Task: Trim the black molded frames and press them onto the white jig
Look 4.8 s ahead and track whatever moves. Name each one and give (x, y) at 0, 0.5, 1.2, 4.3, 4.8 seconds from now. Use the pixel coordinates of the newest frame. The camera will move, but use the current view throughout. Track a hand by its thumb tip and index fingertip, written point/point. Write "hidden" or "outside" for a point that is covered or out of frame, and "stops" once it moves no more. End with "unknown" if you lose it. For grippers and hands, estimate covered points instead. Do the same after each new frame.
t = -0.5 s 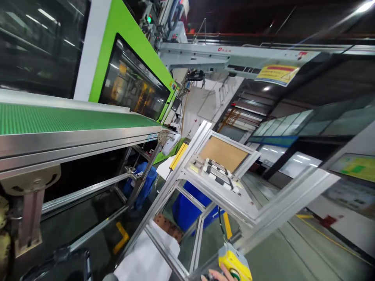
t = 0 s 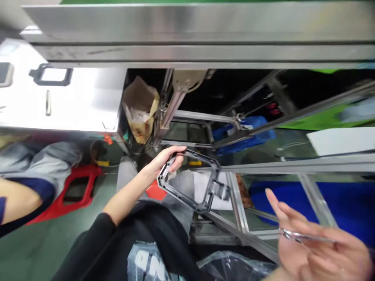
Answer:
black molded frame: (190, 181) (186, 186) (197, 179) (181, 199) (167, 183)
silver metal clippers: (306, 237) (200, 179) (243, 181) hidden (229, 193)
left hand: (187, 148)/(173, 165) (176, 154)/(182, 162) (166, 165)/(177, 170) (146, 194)/(176, 197) (139, 171)/(159, 168)
right hand: (297, 243)/(311, 231) (199, 182)/(204, 170) (246, 185)/(251, 171) unknown

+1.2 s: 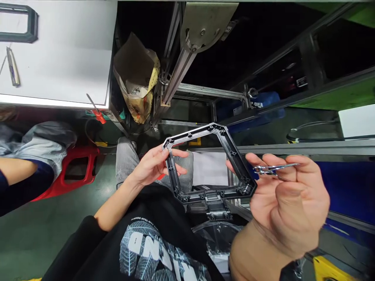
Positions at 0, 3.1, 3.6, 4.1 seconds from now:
black molded frame: (208, 165) (191, 193) (170, 171) (174, 172)
silver metal clippers: (274, 169) hidden (255, 185) (219, 173)
left hand: (169, 148)/(182, 153) (145, 186)/(183, 189) (135, 156)/(160, 153) (155, 136)/(172, 144)

